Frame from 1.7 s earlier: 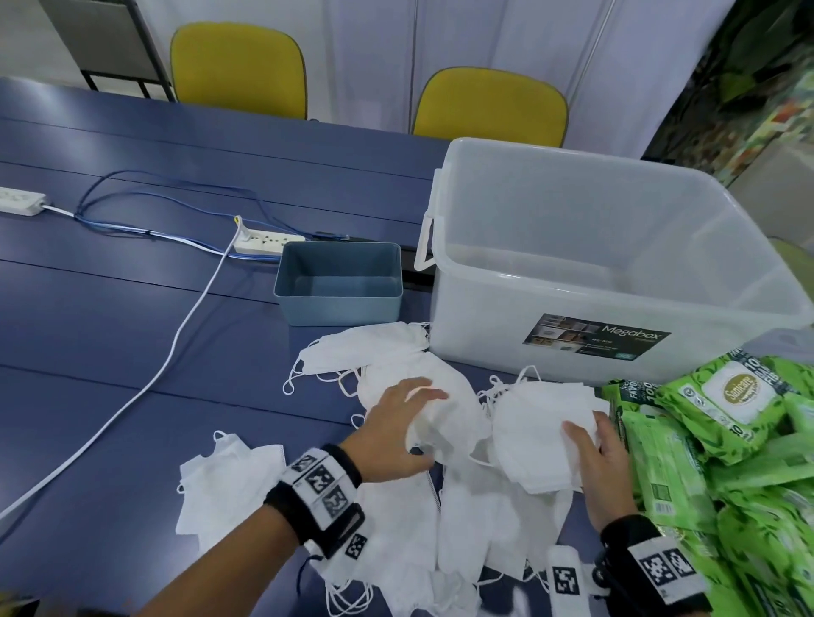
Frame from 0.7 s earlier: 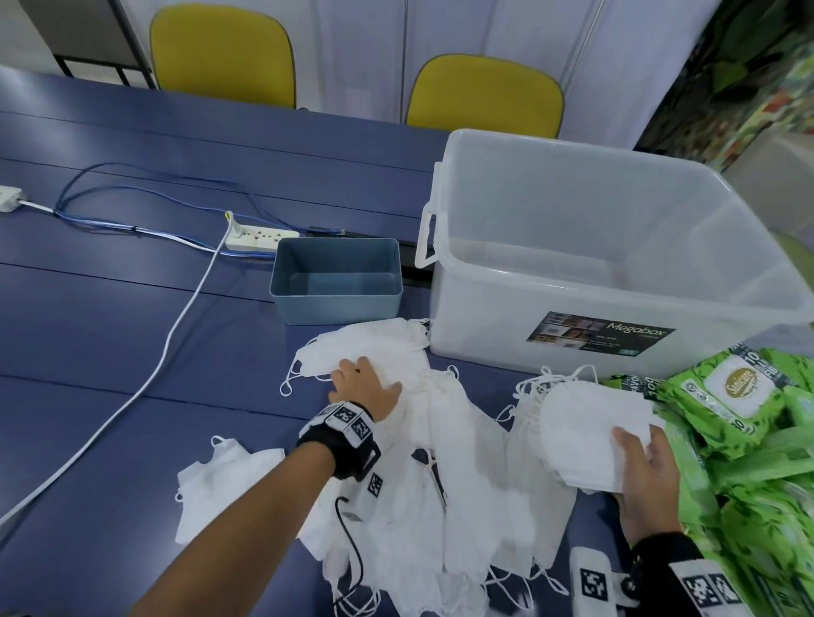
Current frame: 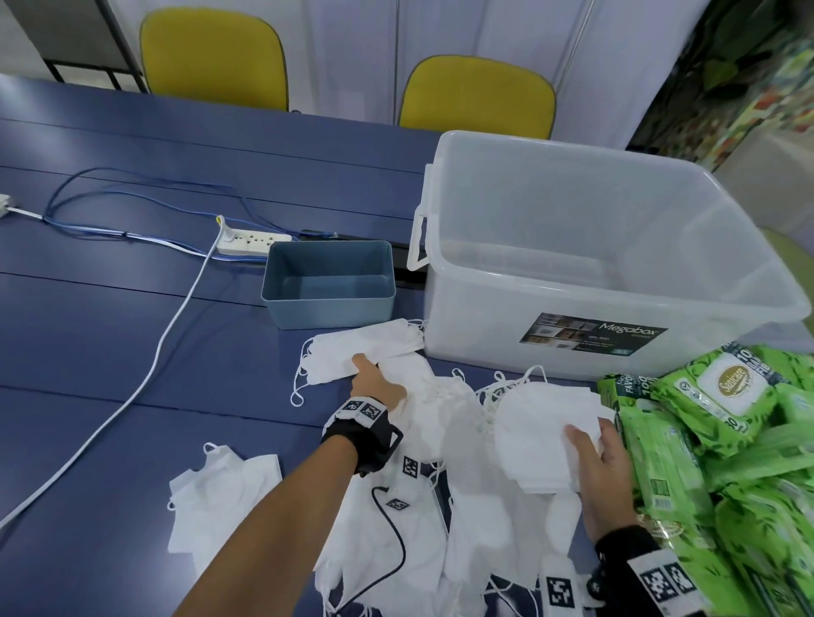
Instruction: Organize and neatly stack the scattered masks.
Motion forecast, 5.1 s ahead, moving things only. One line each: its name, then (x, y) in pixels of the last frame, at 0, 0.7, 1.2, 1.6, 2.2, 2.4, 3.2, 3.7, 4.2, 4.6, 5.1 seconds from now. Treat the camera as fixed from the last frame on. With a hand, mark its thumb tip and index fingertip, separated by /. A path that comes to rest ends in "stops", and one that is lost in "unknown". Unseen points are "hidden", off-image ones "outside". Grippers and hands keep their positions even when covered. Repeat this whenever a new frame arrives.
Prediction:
stack of white folded masks: (544, 435) (512, 416) (509, 423) (512, 413) (515, 392) (539, 384) (514, 407) (514, 410) (514, 414) (522, 410) (503, 419)
white folded mask: (407, 378) (483, 416) (476, 421) (493, 347) (465, 456) (448, 436) (490, 423) (499, 443) (497, 445) (466, 403) (478, 474)
left hand: (400, 392)/(367, 365) (447, 409)/(474, 415) (432, 404)/(468, 408) (463, 350)/(459, 343) (473, 392)/(455, 405) (447, 382)/(439, 384) (488, 362)/(477, 349) (475, 420)/(469, 386) (477, 424)/(461, 396) (440, 352)/(437, 342) (454, 447)/(488, 394)
right hand: (568, 430)/(569, 425) (513, 402)/(511, 381) (520, 394)/(503, 377) (538, 382)/(527, 365) (517, 379)/(517, 365) (552, 372)/(548, 365) (515, 391)/(515, 379) (509, 395)/(509, 391) (509, 395)/(509, 382) (517, 397)/(516, 380) (499, 419)/(499, 400)

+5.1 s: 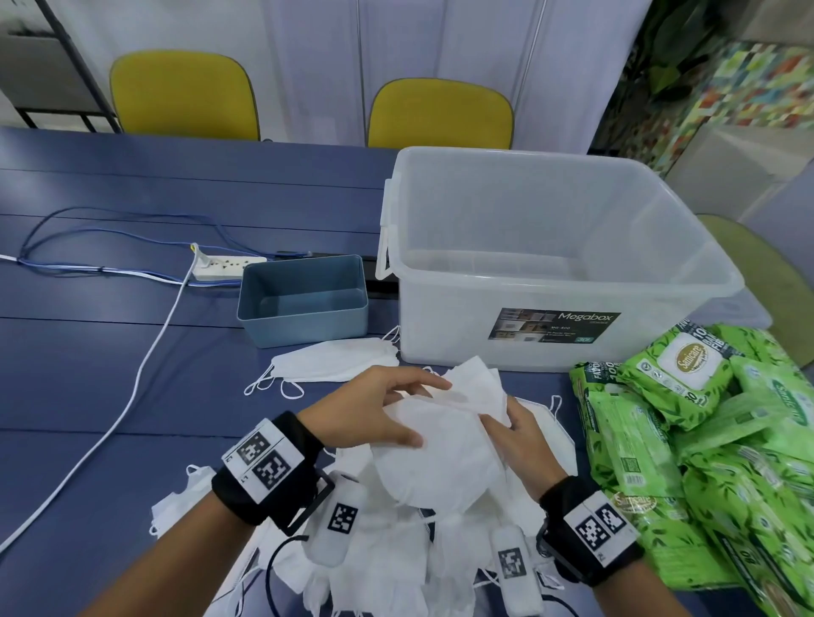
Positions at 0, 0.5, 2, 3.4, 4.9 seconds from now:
stack of white folded masks: (471, 410) (443, 457) (535, 433) (509, 417) (499, 377)
white folded mask: (435, 455) (424, 476) hidden hidden hidden
white rounded folded mask: hidden hidden (422, 404) (349, 302) (464, 379)
long white fish-shaped mask: hidden hidden (446, 456) (382, 388) (351, 392)
left hand: (423, 439)/(451, 385) (430, 434)/(451, 386) (412, 420)/(384, 395) (330, 321)/(341, 309) (452, 415)/(452, 400)
right hand: (470, 412)/(468, 393) (444, 447)/(435, 412) (536, 431)/(542, 404) (508, 417)/(515, 395) (512, 369)/(503, 356)

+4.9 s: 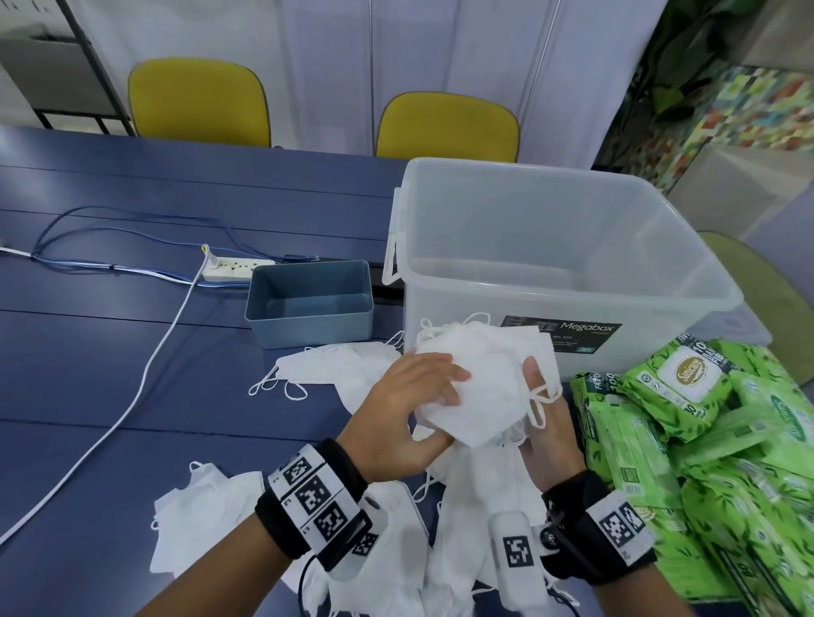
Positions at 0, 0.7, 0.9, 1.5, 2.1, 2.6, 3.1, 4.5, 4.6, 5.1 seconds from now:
stack of white folded masks: (502, 382) (489, 392) (482, 391) (477, 399) (468, 406) (476, 384) (474, 412) (478, 415) (481, 413) (456, 415)
white rounded folded mask: (468, 382) (413, 324) (412, 315) (456, 367) (393, 332) (447, 378) (413, 354) (433, 407) (437, 393) (432, 361)
left hand: (455, 417)/(456, 403) (383, 336)/(371, 310) (402, 340)/(382, 328) (465, 395)/(455, 368) (366, 333)/(354, 302) (425, 382)/(406, 401) (375, 336)/(375, 336) (394, 366)/(414, 315) (399, 368)/(412, 308) (380, 346)/(362, 353)
right hand: (515, 375)/(506, 362) (519, 377)/(504, 364) (507, 367)/(501, 365) (485, 412)/(484, 379) (498, 380)/(491, 369) (504, 369)/(501, 366) (487, 382)/(484, 374) (466, 401)/(478, 381) (466, 402)/(480, 378) (460, 400)/(469, 382)

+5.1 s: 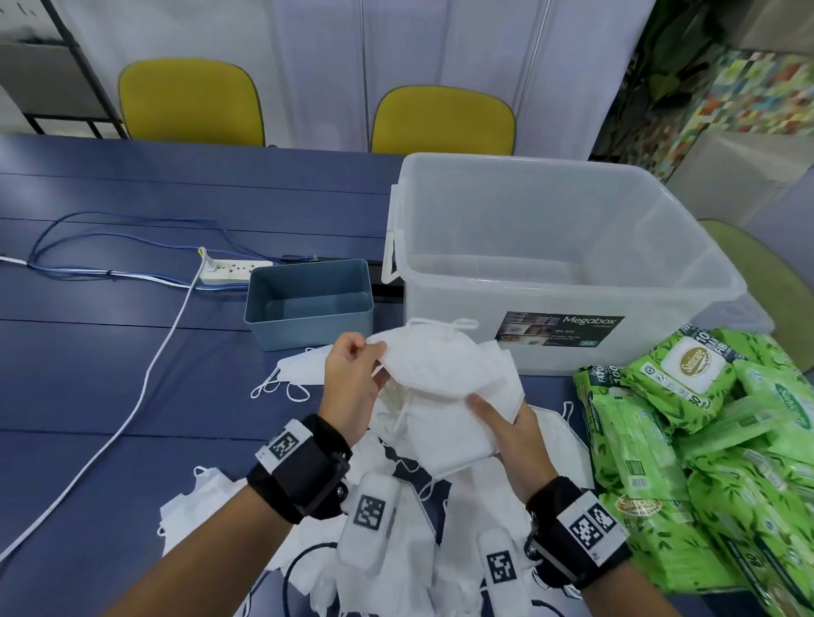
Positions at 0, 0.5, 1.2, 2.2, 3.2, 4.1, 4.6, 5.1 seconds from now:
stack of white folded masks: (460, 413) (462, 392) (453, 396) (435, 417) (437, 404) (439, 402) (434, 401) (498, 389)
white rounded folded mask: (435, 360) (457, 375) hidden hidden hidden hidden hidden hidden
left hand: (381, 346)/(363, 354) (407, 372)/(403, 375) (450, 413)/(407, 362) (431, 464)/(414, 363) (433, 438)/(425, 382) (447, 426)/(439, 383) (447, 424)/(441, 387) (385, 461)/(370, 413)
right hand: (464, 398)/(472, 379) (505, 372)/(469, 362) (461, 411)/(507, 348) (437, 463)/(456, 364) (438, 445)/(451, 378) (432, 430)/(438, 372) (421, 430)/(428, 376) (488, 398)/(516, 361)

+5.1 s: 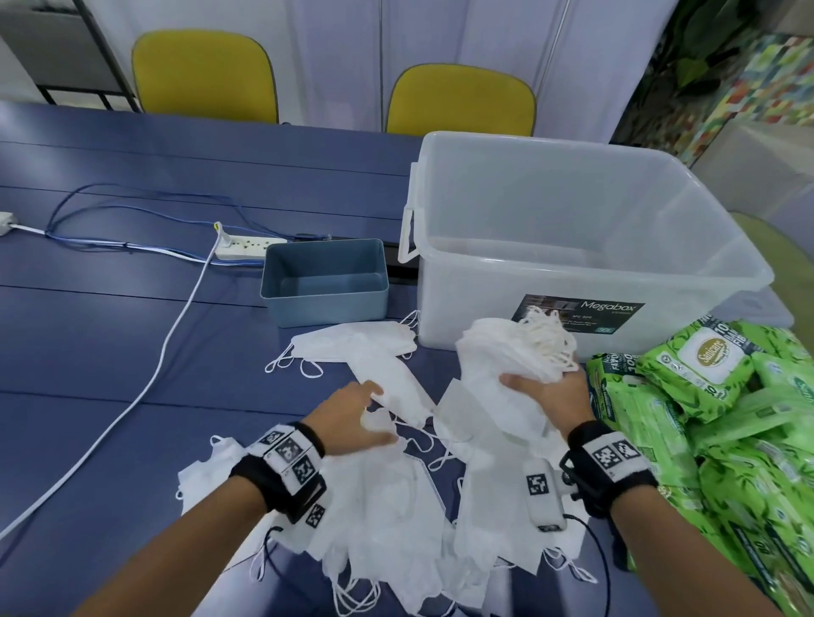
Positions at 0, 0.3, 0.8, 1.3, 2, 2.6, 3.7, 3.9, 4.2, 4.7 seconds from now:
stack of white folded masks: (513, 371) (521, 398) (572, 414) (598, 427) (565, 399) (538, 385) (488, 381) (540, 366) (610, 381) (617, 394)
bunch of long white masks: (392, 509) (393, 508) (387, 471) (400, 460) stops
white folded mask: (460, 417) (460, 417) (460, 417) (478, 428) (460, 365) (486, 352) (479, 371) hidden hidden hidden
long white fish-shaped mask: (481, 509) (481, 509) (481, 509) (481, 509) (481, 509) (481, 509) (481, 509) (481, 509) (494, 541) (463, 431)
left hand: (398, 438)/(383, 391) (387, 524)/(378, 427) (382, 420)/(350, 359) (461, 421)/(487, 381) (419, 378)/(434, 334) (466, 380)/(463, 349) (490, 397)/(454, 344) (500, 438)/(449, 394) (521, 510)/(468, 427) (462, 450)/(435, 415)
right hand: (502, 380)/(531, 345) (509, 400)/(532, 379) (558, 413)/(580, 405) (588, 429)/(601, 418) (552, 398)/(564, 392) (517, 379)/(521, 381) (480, 397)/(481, 383) (534, 384)/(537, 365) (600, 396)/(597, 381) (617, 404)/(612, 399)

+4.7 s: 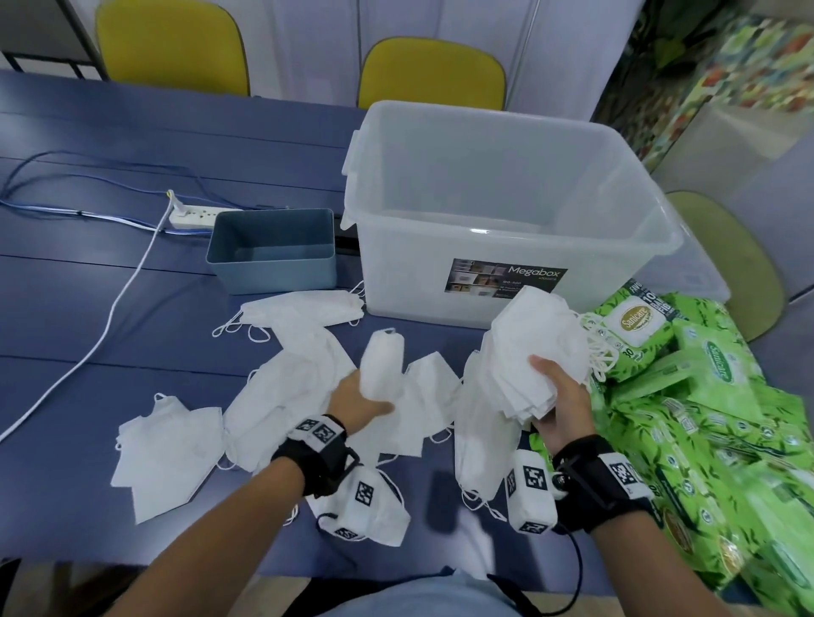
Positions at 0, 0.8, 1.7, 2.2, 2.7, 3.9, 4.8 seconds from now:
stack of white folded masks: (534, 352) (533, 351) (537, 355) (532, 357) (481, 348) (490, 347) (461, 332)
long white fish-shaped mask: (379, 382) (348, 410) hidden hidden hidden hidden hidden
white folded mask: (429, 394) (429, 394) (428, 382) (434, 398) (433, 354) (424, 323) (449, 318)
left hand: (394, 406)/(373, 376) (351, 393)/(382, 359) (419, 371)/(393, 358) (420, 391)/(407, 363) (436, 335)/(434, 301) (408, 304)/(405, 297) (441, 316)/(418, 320)
right hand: (526, 358)/(535, 360) (524, 357)/(536, 355) (528, 362)/(536, 352) (525, 365)/(533, 354) (470, 357)/(487, 346) (482, 352)/(480, 349) (503, 315)/(479, 326)

